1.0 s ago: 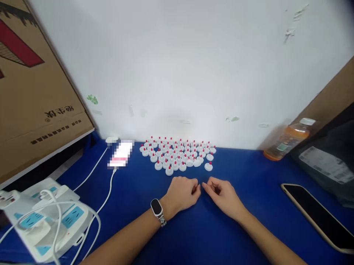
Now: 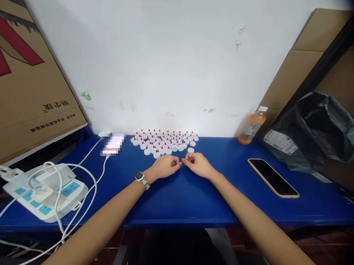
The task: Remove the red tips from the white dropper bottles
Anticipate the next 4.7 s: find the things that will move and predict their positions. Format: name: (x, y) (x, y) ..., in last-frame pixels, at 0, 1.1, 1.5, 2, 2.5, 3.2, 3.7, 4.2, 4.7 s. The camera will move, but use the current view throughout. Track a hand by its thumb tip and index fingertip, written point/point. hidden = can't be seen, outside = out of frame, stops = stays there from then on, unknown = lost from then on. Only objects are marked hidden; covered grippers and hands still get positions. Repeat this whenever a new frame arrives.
white dropper cap: hidden hidden hidden hidden (180, 148) (184, 152) (180, 157) (182, 156) (182, 153)
left hand: (181, 164)/(173, 169) (181, 164)/(174, 169) (181, 164)/(173, 169) (179, 163)/(172, 169) (179, 163)/(171, 168) (172, 148)/(170, 153) (177, 154)/(173, 160) (179, 153)/(174, 159) (179, 150)/(175, 159)
right hand: (182, 160)/(187, 166) (184, 161)/(188, 166) (184, 161)/(187, 167) (182, 153)/(183, 151) (180, 151)/(184, 148) (182, 154)/(182, 153) (179, 161)/(177, 156) (181, 160)/(180, 153) (180, 157)/(180, 154)

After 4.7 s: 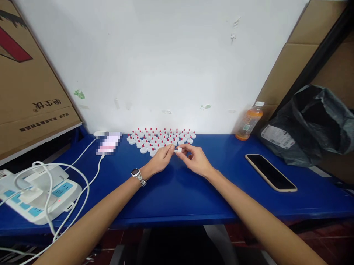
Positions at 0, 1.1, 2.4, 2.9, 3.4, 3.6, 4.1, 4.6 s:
white dropper cap: (179, 150) (180, 157) hidden (170, 151) (172, 160) (169, 160) (169, 161) (171, 162)
left hand: (175, 147)/(171, 157) (177, 156)/(171, 160) (165, 149)/(165, 146) (169, 148)/(168, 149) (173, 152)/(169, 157) (170, 154)/(167, 157) (171, 157)/(170, 159) (171, 158)/(172, 160)
right hand: (176, 154)/(176, 151) (176, 150)/(177, 161) (177, 146)/(177, 146) (184, 147)/(182, 148) (186, 162)/(186, 163) (178, 156)/(178, 157) (182, 158)/(180, 159) (176, 153)/(174, 153)

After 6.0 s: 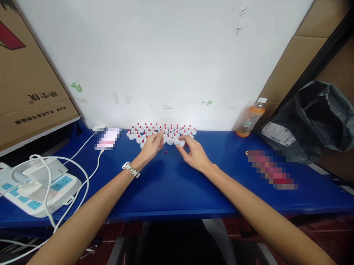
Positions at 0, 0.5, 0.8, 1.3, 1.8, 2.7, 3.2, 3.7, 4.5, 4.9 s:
white dropper cap: (179, 143) (179, 150) (178, 150) (177, 149) (174, 150) stops
white dropper cap: (170, 141) (170, 141) (170, 141) (170, 141) (170, 141) (170, 141) (170, 141) (176, 141) (186, 135) (184, 140)
left hand: (166, 132)/(162, 145) (170, 153)/(172, 150) (165, 153)/(167, 151) (167, 151)/(169, 153) (164, 152)/(167, 152) (166, 152)/(169, 153) (167, 151)/(168, 148) (172, 141)/(171, 146) (162, 128)/(160, 139) (172, 149)/(176, 148)
right hand: (177, 147)/(177, 142) (177, 152)/(177, 151) (175, 151)/(175, 151) (175, 149)/(174, 148) (169, 152)/(168, 149) (174, 139)/(173, 139) (171, 140)/(172, 140) (177, 142)/(177, 144) (181, 140)/(185, 136) (180, 142)/(182, 141)

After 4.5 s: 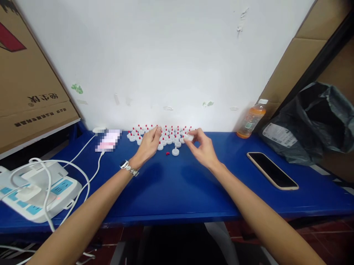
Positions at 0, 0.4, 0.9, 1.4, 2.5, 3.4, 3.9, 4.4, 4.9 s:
white dropper cap: (188, 138) (185, 143) (178, 145) (172, 148) stops
white dropper cap: hidden hidden hidden hidden (178, 147) (186, 144) hidden hidden hidden
left hand: (163, 130)/(161, 141) (174, 151)/(177, 150) (163, 149)/(167, 150) (160, 147)/(162, 148) (174, 146)/(174, 150) (168, 144)/(168, 147) (168, 147)/(167, 150) (156, 140)/(156, 143) (161, 138)/(161, 139)
right hand: (183, 142)/(186, 138) (182, 144)/(183, 143) (173, 142)/(172, 143) (171, 139)/(172, 138) (173, 149)/(173, 146) (184, 145)/(183, 145) (179, 155)/(178, 153) (166, 141)/(167, 139) (169, 139)/(167, 138)

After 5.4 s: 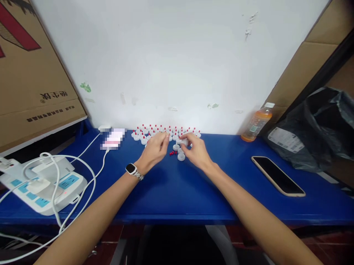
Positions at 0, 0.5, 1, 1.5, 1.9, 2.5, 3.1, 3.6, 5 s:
white dropper cap: hidden hidden hidden hidden hidden (174, 146) (189, 137) (184, 142) hidden
left hand: (168, 136)/(167, 145) (171, 159)/(174, 157) (159, 147)/(159, 147) (162, 147)/(163, 143) (167, 141)/(165, 143) (172, 140)/(168, 146) (160, 131)/(156, 142) (172, 157)/(172, 156) (164, 143)/(163, 144)
right hand: (183, 144)/(179, 141) (177, 139)/(176, 139) (170, 134)/(170, 135) (174, 144)/(174, 145) (171, 144)/(169, 137) (173, 149)/(172, 143) (186, 142)/(185, 137) (182, 144)/(180, 142) (167, 150)/(166, 143)

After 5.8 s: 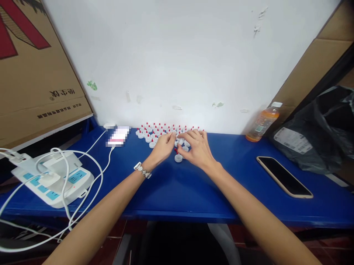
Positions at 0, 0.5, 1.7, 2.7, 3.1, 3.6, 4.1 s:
white dropper cap: (179, 141) (183, 141) (183, 142) (190, 141) (185, 143) (182, 145) hidden
left hand: (177, 132)/(172, 144) (182, 136)/(179, 145) (179, 138)/(177, 144) (177, 145)/(177, 145) (161, 150)/(163, 146) (160, 148)/(163, 148) (171, 152)/(176, 151)
right hand: (179, 145)/(177, 140) (181, 137)/(184, 144) (180, 142)/(178, 142) (185, 140)/(184, 139) (181, 143)/(180, 143) (175, 144)/(174, 145) (179, 139)/(178, 140)

